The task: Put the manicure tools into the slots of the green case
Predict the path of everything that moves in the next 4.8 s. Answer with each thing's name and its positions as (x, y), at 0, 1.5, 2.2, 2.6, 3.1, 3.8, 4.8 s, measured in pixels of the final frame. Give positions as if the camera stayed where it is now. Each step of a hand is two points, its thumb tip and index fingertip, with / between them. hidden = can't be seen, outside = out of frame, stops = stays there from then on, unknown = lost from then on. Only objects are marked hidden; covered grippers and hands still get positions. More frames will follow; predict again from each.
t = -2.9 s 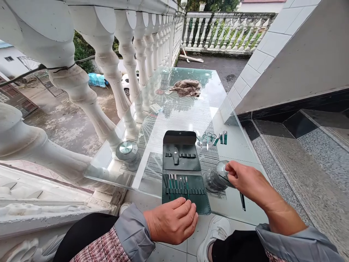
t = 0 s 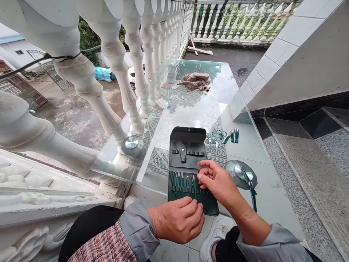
slim green cuticle pusher: hidden hidden (250, 187) (241, 171) (238, 169) (204, 177) (199, 185)
right hand: (198, 175)/(197, 166) (200, 175)/(197, 180) (246, 173)/(253, 180) (246, 170)/(243, 174) (237, 161)/(238, 152) (203, 171)/(201, 162) (202, 174)/(197, 178)

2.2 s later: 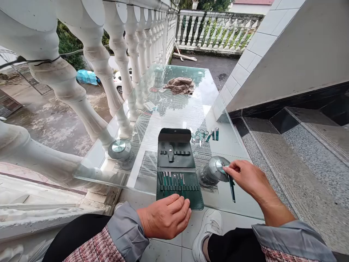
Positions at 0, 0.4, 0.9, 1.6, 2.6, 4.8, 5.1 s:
slim green cuticle pusher: (229, 180) (221, 166) (216, 164) (188, 174) (185, 182) (186, 184) (186, 184)
green-handled nail file: hidden hidden hidden hidden hidden (254, 159) (205, 170)
right hand: (226, 167)/(231, 173) (225, 165)/(223, 169) (215, 156)/(216, 148) (187, 168)/(186, 161) (187, 171)/(183, 175) (251, 155)/(254, 146) (204, 163)/(203, 155)

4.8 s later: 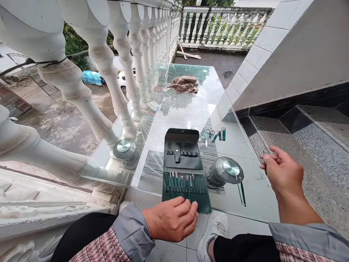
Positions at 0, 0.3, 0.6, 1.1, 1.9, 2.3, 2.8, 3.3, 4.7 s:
green-handled nail file: (264, 160) (212, 171) (200, 172) (197, 174) (199, 181) (199, 187) stops
thin metal manicure tool: (239, 191) (239, 191) (239, 191) (239, 191) (239, 191) (239, 191) (239, 191) (233, 177) (203, 179)
right hand: (261, 155)/(264, 146) (211, 164)/(209, 156) (199, 166)/(197, 160) (195, 169)/(193, 162) (197, 171)/(196, 169) (199, 176)/(197, 181) (247, 172)/(252, 179) (240, 181)/(243, 186) (201, 172)/(199, 175)

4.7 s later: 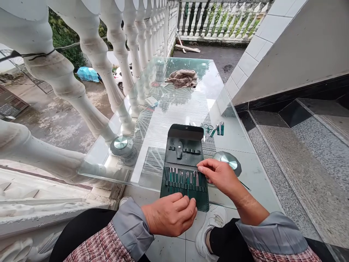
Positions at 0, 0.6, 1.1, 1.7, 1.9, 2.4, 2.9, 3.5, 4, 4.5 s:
thin metal manicure tool: (200, 175) (202, 179) (201, 181) stops
slim dark green manicure tool: (245, 186) hidden hidden (229, 170) (228, 169) (216, 177) (208, 172) (205, 178) (208, 180) (205, 183)
right hand: (199, 167)/(197, 170) (203, 173)/(202, 176) (203, 172)/(199, 171) (231, 171)/(234, 174) (234, 169)/(235, 176) (212, 166)/(210, 158) (205, 165)/(206, 160) (202, 170)/(200, 161) (206, 170)/(205, 164) (210, 174)/(208, 164)

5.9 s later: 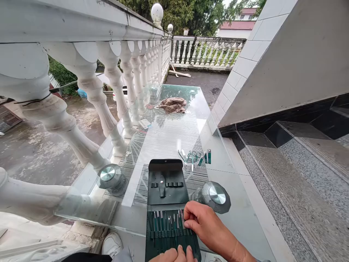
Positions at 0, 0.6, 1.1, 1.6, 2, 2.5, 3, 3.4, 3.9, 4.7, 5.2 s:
green cuticle nipper: (193, 160) (193, 160) (193, 160) (193, 160) (193, 160) (188, 161) (192, 164) (186, 186) (173, 197) (169, 207) (164, 204)
right hand: (191, 223)/(191, 223) (188, 220)/(189, 220) (185, 196)/(189, 202) (196, 155)/(196, 154) (217, 149)/(219, 148) (186, 162)/(186, 162) (188, 163)/(191, 159) (183, 189)/(181, 179) (174, 209)/(169, 206) (164, 211)/(171, 215) (158, 208)/(165, 213)

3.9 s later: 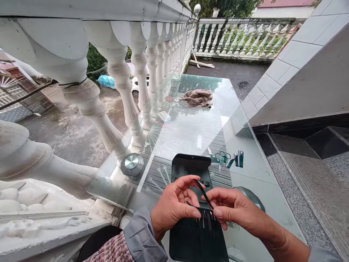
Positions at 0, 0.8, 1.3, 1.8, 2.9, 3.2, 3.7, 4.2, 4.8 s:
green cuticle nipper: (205, 196) (200, 206) (194, 202) (193, 201) (201, 203) (199, 200) (202, 195) (208, 194) (202, 184)
left hand: (206, 223)/(199, 179) (199, 194)/(197, 194) (190, 195)/(192, 187) (189, 192)/(188, 196) (203, 215)/(200, 183) (202, 209)/(199, 182) (205, 220)/(193, 179) (207, 211)/(192, 183) (194, 193)/(197, 196)
right hand: (212, 211)/(201, 206) (196, 210)/(203, 215) (190, 206)/(196, 212) (190, 205)/(196, 212) (199, 197)/(195, 206) (197, 211)/(195, 204) (197, 207)/(196, 199) (204, 193)/(201, 183) (203, 189)/(199, 198)

